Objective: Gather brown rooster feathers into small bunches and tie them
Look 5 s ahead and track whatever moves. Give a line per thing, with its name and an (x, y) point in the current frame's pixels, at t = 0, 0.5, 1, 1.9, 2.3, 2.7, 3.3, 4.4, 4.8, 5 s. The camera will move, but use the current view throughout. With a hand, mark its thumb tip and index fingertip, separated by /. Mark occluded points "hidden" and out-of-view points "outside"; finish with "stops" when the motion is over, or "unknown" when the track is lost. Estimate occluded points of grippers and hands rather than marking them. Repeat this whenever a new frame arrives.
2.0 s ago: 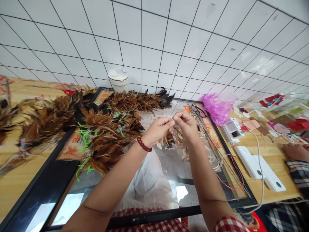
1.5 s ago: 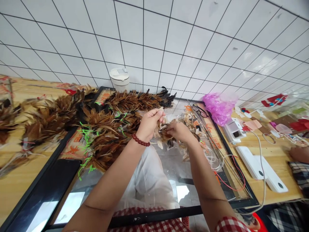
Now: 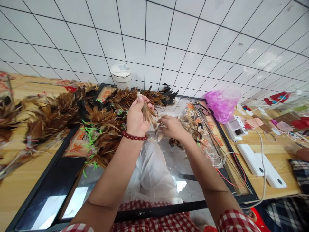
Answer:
small bunch of brown feathers: (147, 111) (144, 110) (141, 111) (144, 111) (145, 112) (147, 112) (146, 113) (170, 127) (176, 130) (177, 131)
left hand: (143, 92)/(145, 99) (139, 91)/(141, 98) (136, 89)/(140, 96) (140, 91)/(142, 96) (140, 94)/(144, 96) (142, 95)/(146, 97) (140, 95)/(145, 96) (174, 111)/(174, 116) (183, 116)/(181, 119) (185, 118)/(183, 120)
right hand: (161, 128)/(159, 124) (180, 126)/(177, 126) (167, 126)/(166, 127) (196, 131)/(194, 125) (186, 145)/(181, 142) (178, 137)/(175, 132) (175, 143)/(168, 144) (186, 120)/(186, 120) (184, 121)/(188, 117) (183, 121)/(187, 116)

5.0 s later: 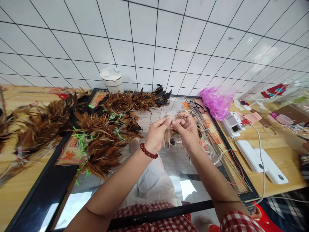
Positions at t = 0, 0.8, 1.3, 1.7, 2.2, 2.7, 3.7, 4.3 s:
small bunch of brown feathers: (168, 132) (172, 137) (170, 128) (154, 121) (152, 121) (150, 120) (165, 128) (170, 132)
left hand: (174, 119)/(174, 121) (184, 128)/(181, 135) (174, 121)/(173, 128) (159, 108)/(159, 115) (157, 107)/(158, 114) (155, 106)/(155, 113) (169, 117)/(169, 123) (177, 124)/(176, 130)
right hand: (173, 122)/(178, 116) (180, 125)/(179, 127) (178, 121)/(176, 122) (167, 134)/(162, 134) (182, 130)/(178, 123) (185, 139)/(181, 139) (176, 126)/(174, 121) (178, 121)/(176, 119)

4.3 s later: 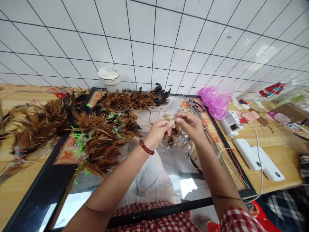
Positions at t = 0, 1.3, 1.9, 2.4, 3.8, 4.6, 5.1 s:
small bunch of brown feathers: (168, 130) (170, 136) (166, 130) (167, 129) (158, 123) (165, 129) (166, 134)
left hand: (175, 123)/(175, 128) (179, 126)/(179, 133) (170, 118)/(170, 123) (171, 117)/(171, 121) (165, 112)/(164, 119) (170, 118)/(168, 123) (173, 123)/(173, 129)
right hand: (177, 120)/(175, 117) (178, 123)/(176, 125) (175, 136)/(174, 138) (175, 128)/(176, 131) (171, 144)/(167, 144) (173, 122)/(173, 121) (174, 121)/(173, 120)

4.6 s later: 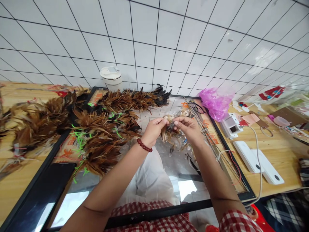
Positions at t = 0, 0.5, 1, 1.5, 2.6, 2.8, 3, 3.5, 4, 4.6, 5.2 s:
small bunch of brown feathers: (166, 130) (166, 135) (167, 135) (169, 134) (171, 133) (166, 132) (159, 129) (153, 126) (154, 126) (155, 126) (171, 139)
left hand: (170, 119)/(169, 124) (174, 124)/(173, 130) (174, 123)/(173, 130) (175, 124)/(174, 131) (175, 124)/(173, 132) (171, 119)/(170, 126) (160, 111)/(161, 118) (151, 109)/(152, 113) (151, 111)/(152, 113) (152, 112)/(154, 114) (179, 125)/(178, 133)
right hand: (174, 123)/(173, 122) (175, 122)/(173, 121) (175, 123)/(170, 120) (175, 121)/(173, 123) (174, 122)/(172, 125) (175, 125)/(174, 124) (196, 136)/(194, 137) (200, 144)/(202, 145) (198, 136)/(193, 136) (206, 130)/(203, 120) (185, 124)/(183, 123)

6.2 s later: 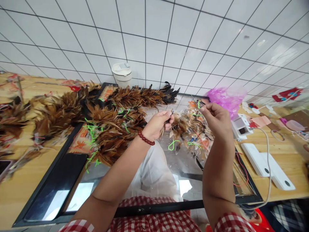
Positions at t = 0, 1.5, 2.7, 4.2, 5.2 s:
small bunch of brown feathers: (168, 122) (178, 129) (181, 130) (179, 127) (178, 128)
green tying string: (198, 105) (182, 128) hidden (180, 117) (176, 116)
left hand: (175, 112)/(173, 119) (185, 119)/(181, 127) (182, 128)/(181, 133) (184, 122)/(179, 131) (184, 120)/(182, 123)
right hand: (199, 110)/(198, 114) (182, 121)/(179, 120) (190, 127)/(183, 130) (187, 119)/(181, 118) (186, 120)/(185, 122)

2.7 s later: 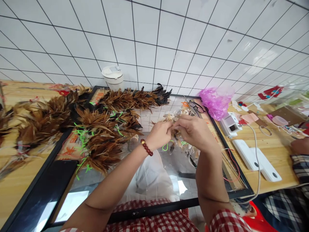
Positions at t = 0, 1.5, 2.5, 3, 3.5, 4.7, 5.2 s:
small bunch of brown feathers: (172, 131) (170, 128) stops
left hand: (173, 129)/(172, 134) (174, 122)/(170, 131) (174, 121)/(173, 124) (173, 120)/(171, 122) (171, 118)/(170, 121) (171, 119)/(170, 118) (168, 118)/(170, 117)
right hand: (180, 127)/(175, 130) (177, 120)/(172, 119) (177, 120)/(176, 123) (170, 129)/(173, 122) (170, 123)/(173, 121) (172, 119)/(172, 120) (170, 120)/(169, 118)

